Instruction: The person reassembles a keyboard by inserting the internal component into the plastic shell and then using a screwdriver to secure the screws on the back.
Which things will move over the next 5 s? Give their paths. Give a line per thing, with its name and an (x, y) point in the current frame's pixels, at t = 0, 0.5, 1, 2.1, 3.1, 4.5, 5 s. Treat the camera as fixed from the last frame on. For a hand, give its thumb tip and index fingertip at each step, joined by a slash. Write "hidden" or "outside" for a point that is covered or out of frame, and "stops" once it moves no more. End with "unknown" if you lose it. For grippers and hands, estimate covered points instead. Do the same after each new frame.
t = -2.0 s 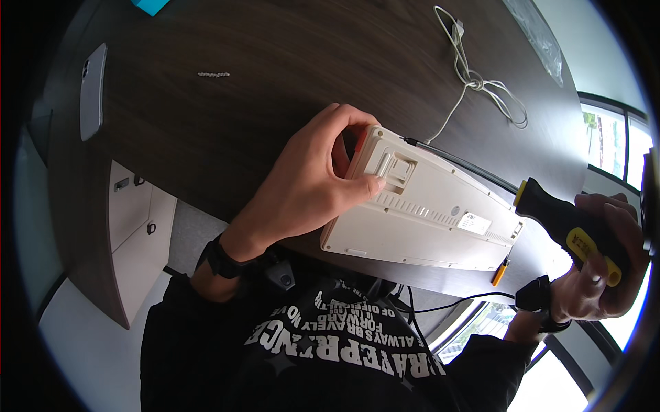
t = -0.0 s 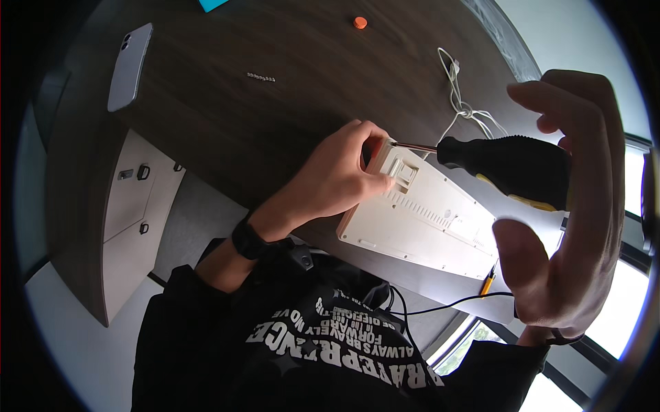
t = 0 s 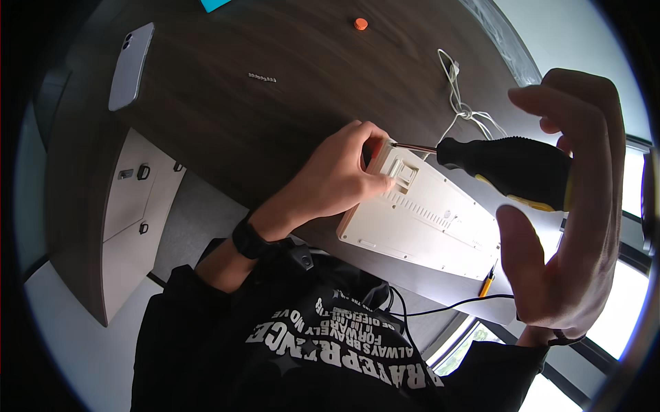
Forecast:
black and yellow screwdriver: (474, 158) (475, 162) (483, 162) (465, 173) (467, 164) (478, 167) (472, 161)
right hand: (506, 170)/(508, 100) (502, 179)/(526, 120) (506, 184)/(531, 107) (510, 214)/(523, 179) (511, 199)/(536, 142) (509, 209)/(533, 162) (510, 184)/(527, 140)

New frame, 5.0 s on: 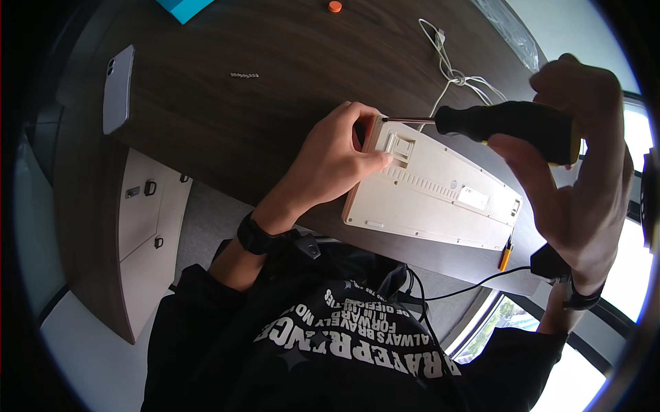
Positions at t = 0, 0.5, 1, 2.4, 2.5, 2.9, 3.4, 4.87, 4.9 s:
cream keyboard: (434, 187) (440, 188) (443, 192) stops
black and yellow screwdriver: (472, 123) (472, 122) (470, 123) (474, 121) (479, 129) (454, 114) (451, 121) (513, 146) (529, 150)
right hand: (517, 145)/(526, 92) (526, 124)/(531, 57) (511, 139)/(515, 80) (513, 150)/(526, 125) (520, 157)/(533, 126) (517, 134)/(476, 89) (511, 145)/(482, 91) (560, 175)/(566, 144) (576, 179)/(579, 150)

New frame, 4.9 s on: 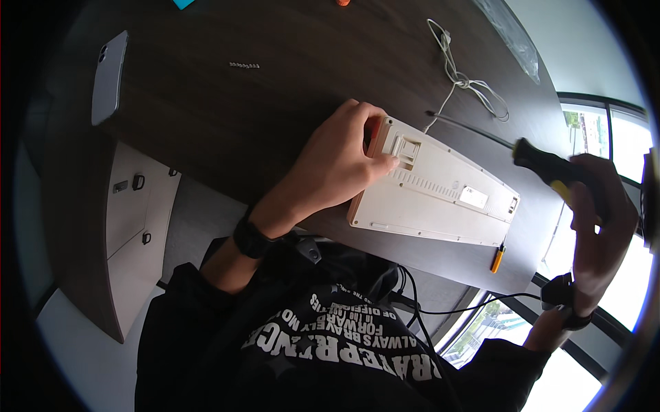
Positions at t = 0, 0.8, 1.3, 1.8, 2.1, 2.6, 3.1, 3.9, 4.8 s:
black and yellow screwdriver: (529, 157) (494, 228) (481, 233) (480, 234) (470, 235) (472, 260) (471, 263) (474, 263) (514, 287)
small silver screw: hidden hidden hidden hidden (362, 132) (461, 230) (464, 238) (430, 220) (505, 228)
left hand: (393, 159)/(381, 123) (385, 152)/(381, 111) (245, 72)/(243, 58) (246, 71)/(249, 65) (354, 135)/(356, 130) (461, 227)/(460, 225) (463, 236)/(464, 234) (467, 236)/(473, 227) (472, 259)/(486, 247)
right hand: (573, 187)/(577, 159) (523, 250)/(512, 235) (510, 255)/(498, 239) (509, 256)/(498, 240) (499, 256)/(490, 238) (503, 280)/(489, 258) (499, 277)/(483, 261) (501, 280)/(487, 261) (525, 309)/(521, 296)

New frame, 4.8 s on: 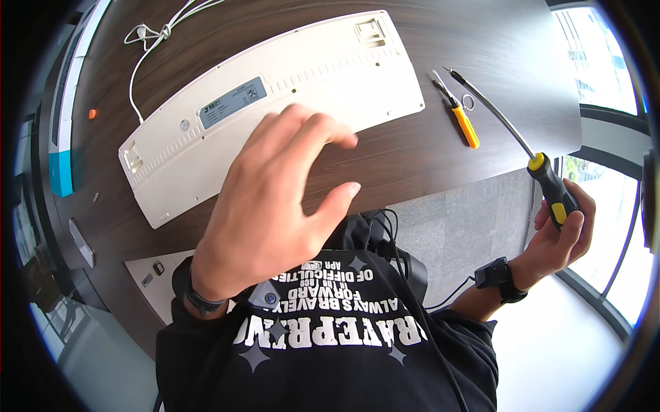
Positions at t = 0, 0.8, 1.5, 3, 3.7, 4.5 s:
cream keyboard: (247, 115) (254, 127) (285, 188) (271, 184) (270, 197) (273, 199)
black and yellow screwdriver: (540, 168) (509, 192) (499, 181) (436, 142) (538, 238) (493, 267)
small silver screw: (447, 69) (426, 107) hidden hidden (425, 193) (404, 247)
left hand: (336, 185)/(343, 147) (343, 156)/(397, 115) (350, 283)/(347, 257) (381, 214)/(407, 210) (390, 233)/(396, 232) (394, 230)/(398, 232)
right hand: (580, 214)/(567, 180) (549, 232)/(538, 203) (531, 226)/(523, 199) (485, 191)/(457, 176) (579, 291)/(587, 239) (524, 321)/(559, 269)

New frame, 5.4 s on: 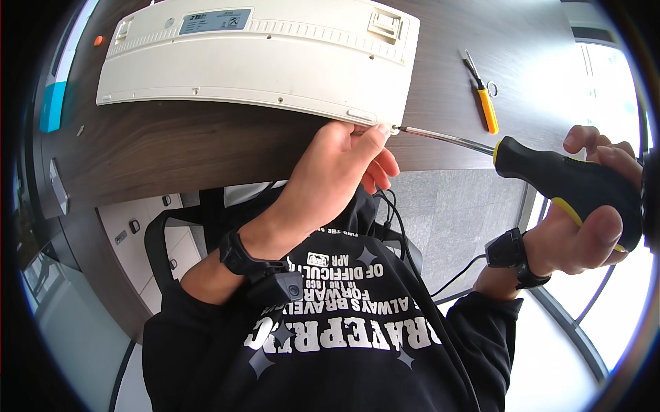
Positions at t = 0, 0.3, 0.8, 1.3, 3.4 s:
black and yellow screwdriver: (514, 159) (511, 158) (509, 168) (516, 149) (492, 150)
small silver screw: (396, 128) (397, 125) (395, 127) (382, 129) (361, 133)
left hand: (385, 124)/(391, 147) (389, 123)/(393, 148) (393, 128)/(394, 147) (391, 124)/(396, 148) (395, 129)/(403, 138)
right hand: (535, 253)/(598, 121) (525, 261)/(596, 123) (541, 274)/(583, 157) (546, 233)/(600, 85) (566, 226)/(620, 133)

